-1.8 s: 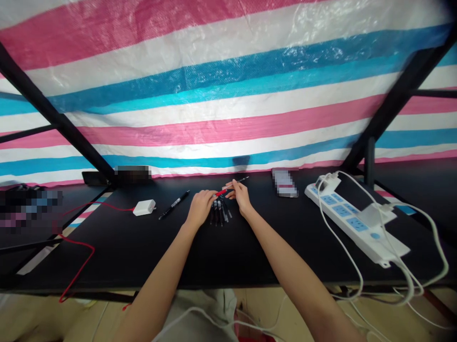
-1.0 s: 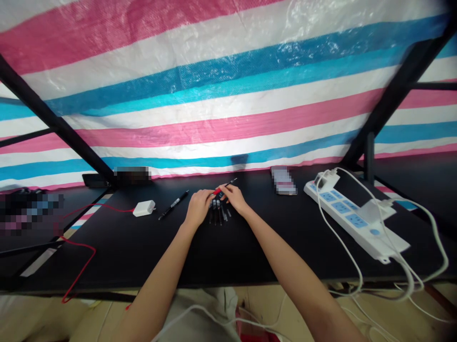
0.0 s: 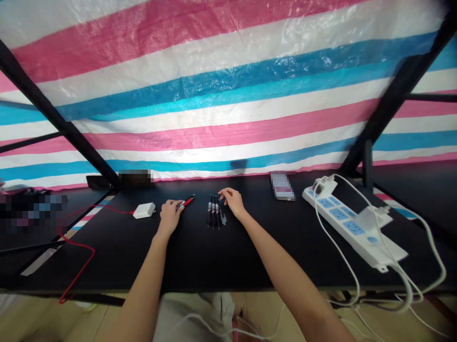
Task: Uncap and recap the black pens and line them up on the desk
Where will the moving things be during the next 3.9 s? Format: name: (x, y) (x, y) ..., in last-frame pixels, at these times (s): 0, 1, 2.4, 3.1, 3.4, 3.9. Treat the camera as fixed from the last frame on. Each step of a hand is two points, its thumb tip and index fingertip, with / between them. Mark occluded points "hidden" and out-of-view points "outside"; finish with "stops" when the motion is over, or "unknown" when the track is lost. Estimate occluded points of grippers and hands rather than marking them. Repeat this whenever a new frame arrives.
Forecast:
red pen: (186, 203) (190, 190) stops
black pen: (209, 211) (209, 211) (208, 192) (208, 193) (209, 193) (214, 194)
thin pen refill: hidden (223, 215) (233, 187) stops
left hand: (182, 207)/(182, 202) (212, 201)/(209, 205) (212, 194)/(213, 193) stops
right hand: (224, 191)/(219, 194) (222, 202)/(227, 202) (239, 183)/(231, 185) (245, 182)/(236, 185) (246, 181)/(238, 186) (236, 181)/(229, 188)

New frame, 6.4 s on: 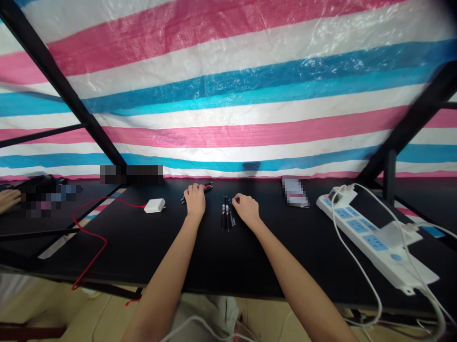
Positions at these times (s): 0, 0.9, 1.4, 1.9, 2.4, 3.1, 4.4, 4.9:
black pen: (224, 213) (224, 213) (219, 195) (220, 198) stops
thin pen refill: (233, 217) (235, 214) (235, 201) (243, 191) (245, 191) stops
left hand: (204, 192)/(204, 188) (225, 205)/(218, 207) (220, 198)/(219, 198) (225, 200)/(226, 199) stops
right hand: (235, 199)/(236, 203) (235, 203)/(237, 202) (234, 200)/(236, 205) (246, 184)/(238, 191) (250, 184)/(241, 190) (253, 185)/(245, 190) stops

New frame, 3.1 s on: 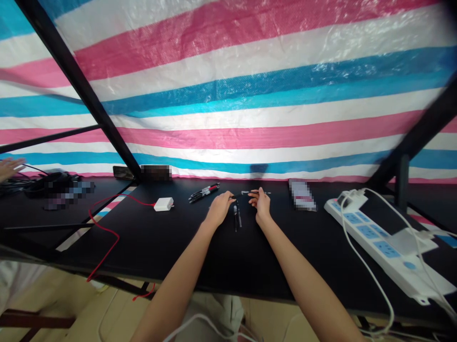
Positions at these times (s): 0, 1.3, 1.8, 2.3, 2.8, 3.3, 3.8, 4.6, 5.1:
black pen: (230, 198) (231, 198) (231, 198) (231, 197) (233, 198) (230, 192) (222, 196) (206, 198) (206, 198)
black pen: (235, 215) (235, 215) (235, 215) (235, 215) (235, 215) (235, 215) (235, 215) (234, 216) (230, 199)
thin pen refill: (239, 218) (239, 218) (239, 218) (239, 218) (239, 218) (239, 218) (239, 218) (240, 219) (246, 206)
left hand: (234, 200)/(234, 199) (234, 200)/(233, 199) (234, 201)/(234, 200) (234, 200)/(234, 199) (235, 201)/(235, 199) (229, 195)/(229, 194) (221, 199)/(225, 196) (231, 201)/(226, 203) (230, 204)/(229, 204)
right hand: (260, 187)/(252, 191) (260, 188)/(253, 192) (260, 188)/(253, 192) (261, 187)/(253, 192) (246, 188)/(242, 193) (241, 190)/(236, 195) (239, 192)/(234, 198) (237, 208)/(242, 209) (247, 205)/(248, 204)

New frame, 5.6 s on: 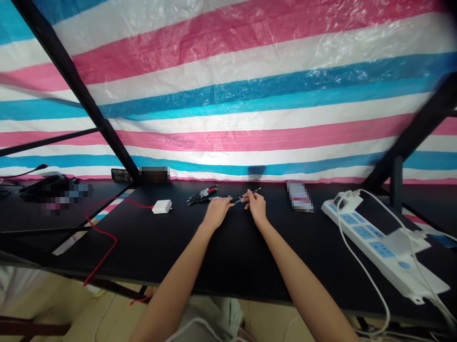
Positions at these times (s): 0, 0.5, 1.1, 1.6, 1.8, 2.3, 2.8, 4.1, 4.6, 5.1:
black pen: (229, 203) (229, 200) (229, 201) (229, 200) (229, 201) (230, 200) (229, 196) (219, 198) (214, 199) (214, 199)
left hand: (234, 205)/(233, 199) (233, 204)/(232, 199) (233, 204)/(233, 199) (234, 205)/(233, 200) (234, 204)/(233, 200) (234, 204)/(233, 200) (229, 199)/(229, 195) (220, 200)/(222, 196) (230, 206)/(233, 206) (230, 206)/(233, 205)
right hand: (249, 190)/(243, 197) (253, 187)/(246, 193) (256, 189)/(249, 194) (256, 189)/(249, 195) (256, 190)/(250, 194) (256, 187)/(250, 193) (233, 198)/(230, 196) (234, 200)/(230, 204) (231, 204)/(231, 214) (230, 204)/(231, 214)

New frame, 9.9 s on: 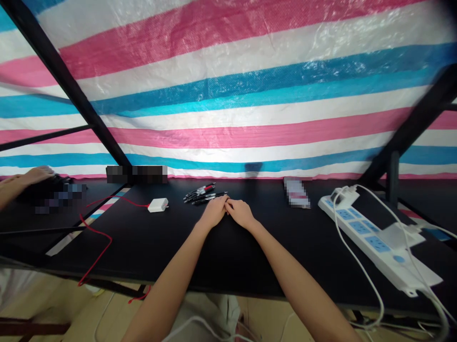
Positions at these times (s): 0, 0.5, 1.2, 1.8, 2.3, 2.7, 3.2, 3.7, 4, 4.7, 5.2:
black pen: (211, 198) (211, 198) (211, 198) (211, 198) (211, 198) (214, 197) (222, 195) (224, 195) (224, 195) (223, 195) (228, 204)
thin pen refill: hidden hidden hidden hidden hidden hidden hidden hidden hidden (249, 190) (245, 206)
left hand: (227, 206)/(231, 202) (227, 206)/(231, 202) (227, 206)/(230, 202) (226, 206)/(231, 202) (208, 196)/(204, 188) (214, 199)/(210, 198) (223, 196)/(221, 196) (227, 199)/(226, 197) (228, 200)/(228, 197) (224, 197)/(222, 196) (231, 199)/(224, 208)
right hand: (226, 203)/(226, 209) (226, 204)/(225, 208) (226, 204)/(226, 209) (226, 203)/(226, 209) (224, 205)/(226, 212) (224, 207)/(225, 212) (227, 198)/(224, 204) (237, 189)/(231, 191) (240, 189)/(233, 189) (268, 186)/(260, 185) (245, 187)/(238, 189)

